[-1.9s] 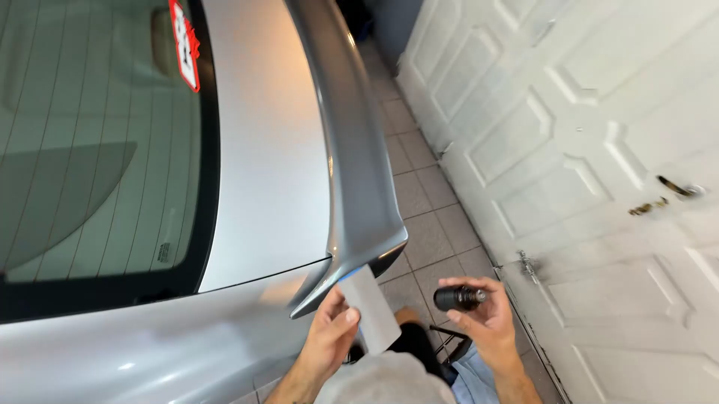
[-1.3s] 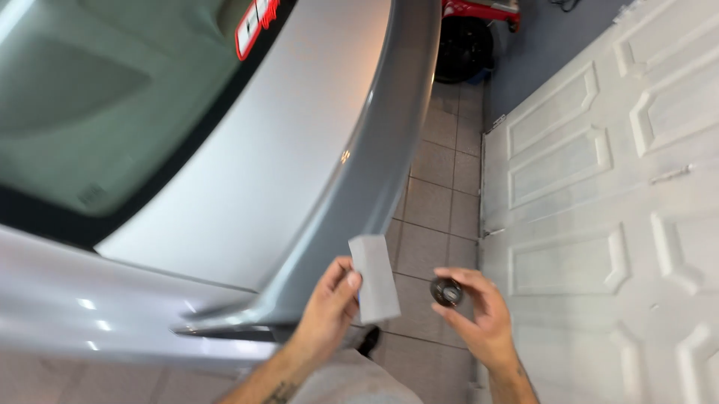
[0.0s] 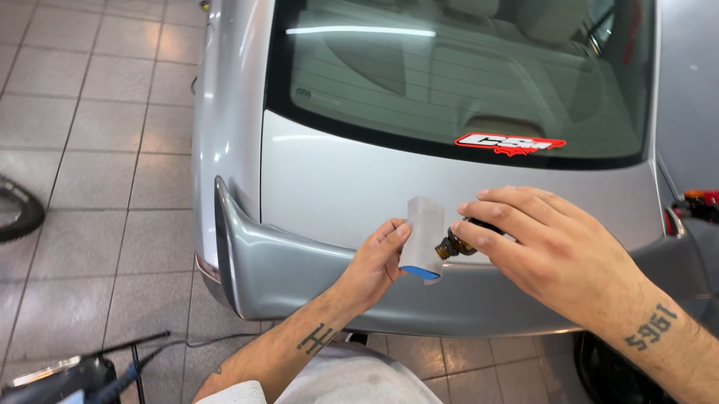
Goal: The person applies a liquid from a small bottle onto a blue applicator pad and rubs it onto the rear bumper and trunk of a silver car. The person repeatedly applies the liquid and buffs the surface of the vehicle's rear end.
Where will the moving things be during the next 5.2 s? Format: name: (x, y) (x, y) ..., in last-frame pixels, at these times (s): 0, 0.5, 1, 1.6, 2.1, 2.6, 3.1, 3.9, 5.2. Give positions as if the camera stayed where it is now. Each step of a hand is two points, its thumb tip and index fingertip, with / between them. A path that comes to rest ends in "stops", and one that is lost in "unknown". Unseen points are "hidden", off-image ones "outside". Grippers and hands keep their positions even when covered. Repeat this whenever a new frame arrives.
blue applicator pad with gray cloth: (422, 239) (440, 234) (434, 228) (428, 306) outside outside outside outside (317, 375)
small dark glass bottle: (463, 240) (490, 234) (481, 229) (478, 271) (437, 244) outside outside outside (271, 397)
left hand: (406, 226)/(418, 234) (423, 225)/(434, 230) (419, 219)/(431, 224) (399, 299)/(410, 286) outside outside outside outside (286, 387)/(301, 367)
right hand: (489, 232)/(459, 224) (514, 229)/(482, 228) (502, 227)/(473, 225) (482, 284)/(478, 249) (450, 269)/(418, 225) outside outside outside (302, 372)/(254, 400)

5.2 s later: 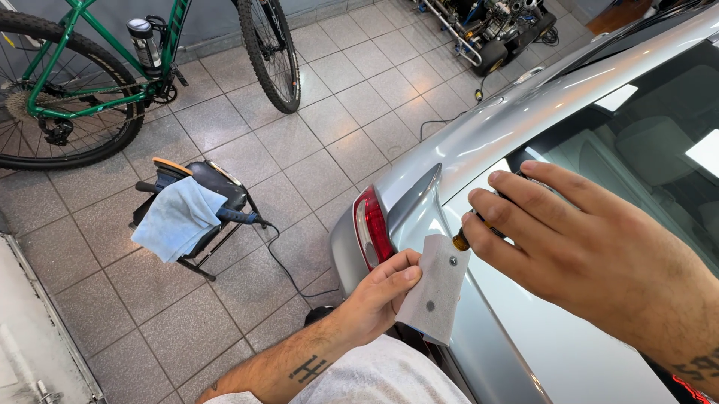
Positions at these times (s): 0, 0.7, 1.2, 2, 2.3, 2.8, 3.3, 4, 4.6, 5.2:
blue applicator pad with gray cloth: (435, 288) (433, 273) (437, 263) (437, 252) (435, 245) (435, 241) (433, 243) (435, 244) (440, 241) (445, 235)
small dark glass bottle: (477, 231) (489, 221) (481, 230) (474, 240) (476, 245) (464, 249) (472, 236) (468, 224) (494, 202) (486, 197)
left hand: (416, 270)/(426, 275) (415, 256)/(425, 262) (419, 246)/(429, 251) (420, 235)/(430, 240) (418, 230)/(427, 235) (422, 227)/(429, 234) (416, 230)/(423, 234) (420, 229)/(428, 233) (423, 226)/(433, 230) (430, 220)/(440, 227)
right hand: (505, 237)/(477, 219) (515, 228)/(489, 209) (508, 229)/(483, 216) (497, 251)/(470, 231) (500, 254)/(471, 235) (485, 266)/(456, 244) (499, 246)/(469, 227) (493, 230)/(460, 214) (531, 219)/(489, 191) (518, 212)/(482, 188)

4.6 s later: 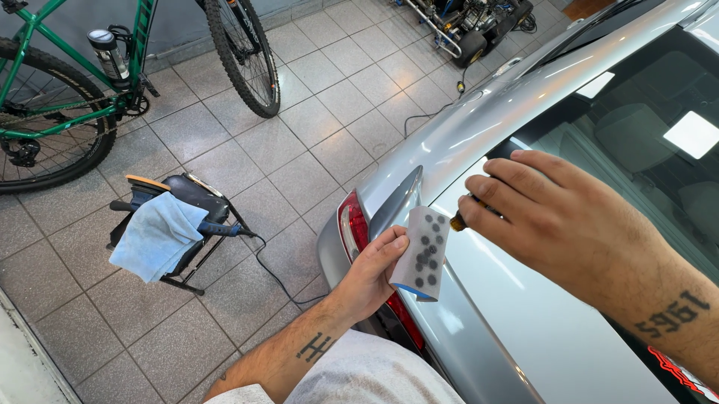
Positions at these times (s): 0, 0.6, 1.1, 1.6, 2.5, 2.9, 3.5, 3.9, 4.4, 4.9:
blue applicator pad with gray cloth: (421, 254) (427, 247) (425, 241) (439, 248) (459, 193) (464, 175) (508, 227) (580, 328) (502, 220) (456, 172)
small dark glass bottle: (472, 214) (464, 210) (448, 241) (484, 247) outside outside outside outside outside outside
left hand: (404, 240)/(414, 242) (410, 232)/(421, 238) (412, 228)/(420, 234) (423, 234)/(432, 239) (459, 203)/(453, 188) (467, 181)/(459, 170) (510, 239)/(505, 221) (577, 341)/(583, 317) (503, 232)/(499, 211) (460, 179)/(452, 168)
right hand: (510, 230)/(466, 205) (498, 224)/(458, 202) (471, 250)/(438, 232) (493, 256)/(486, 230) unknown

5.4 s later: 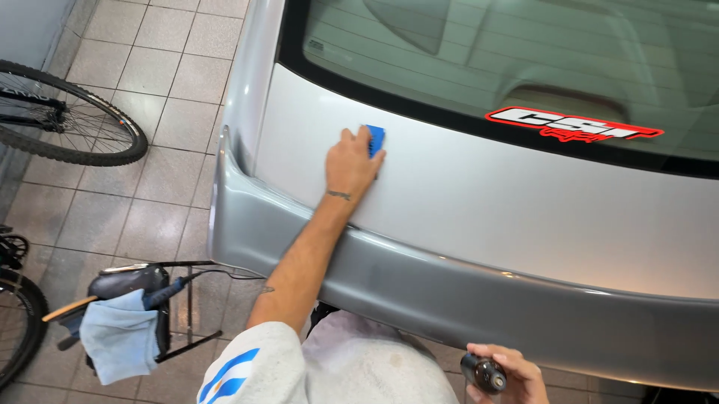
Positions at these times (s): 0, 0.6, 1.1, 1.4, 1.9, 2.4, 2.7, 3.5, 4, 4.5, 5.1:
blue applicator pad with gray cloth: (373, 141) (407, 168) (275, 134) (277, 146) (369, 185) (525, 232) (528, 250) (545, 268) outside outside (590, 223)
small dark glass bottle: (483, 373) (503, 375) (450, 363) (452, 360) (502, 370) (559, 395) (549, 394) outside outside outside outside
left hand: (384, 151)/(366, 140) (412, 183)/(398, 164) (283, 136)/(270, 130) (286, 155)/(270, 147) (381, 196)/(363, 184) (526, 251)/(522, 229) (521, 259)/(526, 248) (533, 275)/(543, 266) (710, 291)/(706, 284) outside (594, 233)/(585, 219)
right hand: (472, 388)/(495, 359) (493, 393)/(515, 360) (440, 382)/(458, 348) (440, 379)/(460, 345) (490, 389)/(512, 358) outside/(575, 384) outside/(562, 383) outside outside outside outside

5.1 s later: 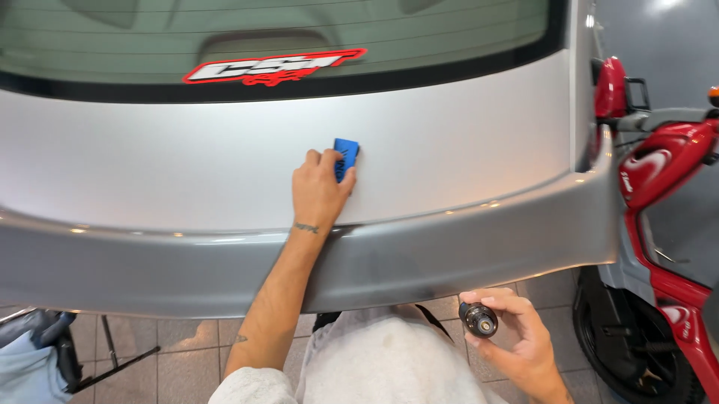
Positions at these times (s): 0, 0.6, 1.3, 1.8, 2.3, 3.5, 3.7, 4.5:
blue applicator pad with gray cloth: (344, 160) (140, 164) (357, 109) (515, 80) (547, 74) (379, 180) (417, 239) (432, 250)
small dark glass bottle: (479, 319) (446, 334) (576, 301) (634, 310) (643, 314) (501, 272) (460, 270) (477, 276)
left hand: (351, 169)/(338, 158) (145, 167)/(132, 162) (367, 113)/(352, 103) (522, 87)/(507, 79) (551, 81)/(539, 73) (375, 197)/(374, 169) (398, 258)/(414, 227) (429, 250)/(435, 223)
right hand: (471, 336)/(486, 304) (438, 353)/(452, 318) (564, 319)/(585, 288) (620, 326)/(646, 296) (631, 331)/(656, 301) (488, 288)/(481, 260) (453, 293)/(438, 255) (471, 295)/(461, 256)

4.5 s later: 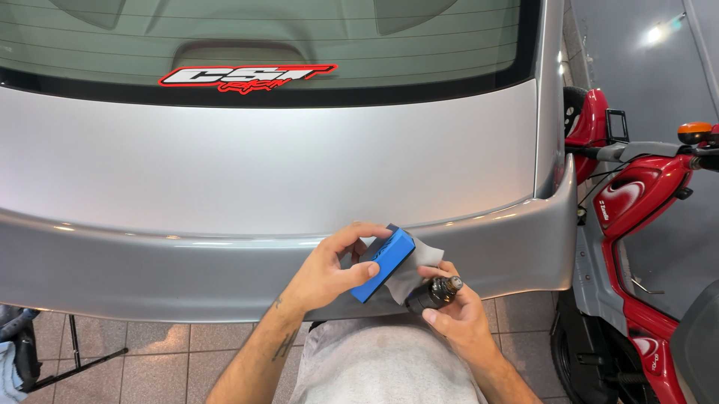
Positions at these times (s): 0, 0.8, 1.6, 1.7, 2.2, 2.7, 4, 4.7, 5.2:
blue applicator pad with gray cloth: (388, 265) (413, 255) (420, 268) (422, 268) (419, 210) (508, 193) (430, 103) (329, 136) (513, 123)
small dark glass bottle: (434, 294) (443, 317) (424, 330) (427, 333) (499, 349) (563, 359) (558, 338) (529, 341) (570, 361)
left hand: (377, 265)/(389, 239) (407, 267)/(397, 259) (412, 276)/(405, 267) (415, 281)/(409, 270) (412, 223)/(414, 215) (499, 201)/(507, 197) (426, 116)/(430, 103) (342, 144)/(328, 134) (514, 137)/(510, 120)
right hand: (425, 312)/(420, 273) (434, 337)/(429, 293) (416, 353)/(404, 310) (420, 356)/(407, 312) (487, 368)/(483, 325) (550, 371)/(553, 336) (547, 355)/(545, 319) (519, 358)/(516, 323) (559, 375)/(560, 342)

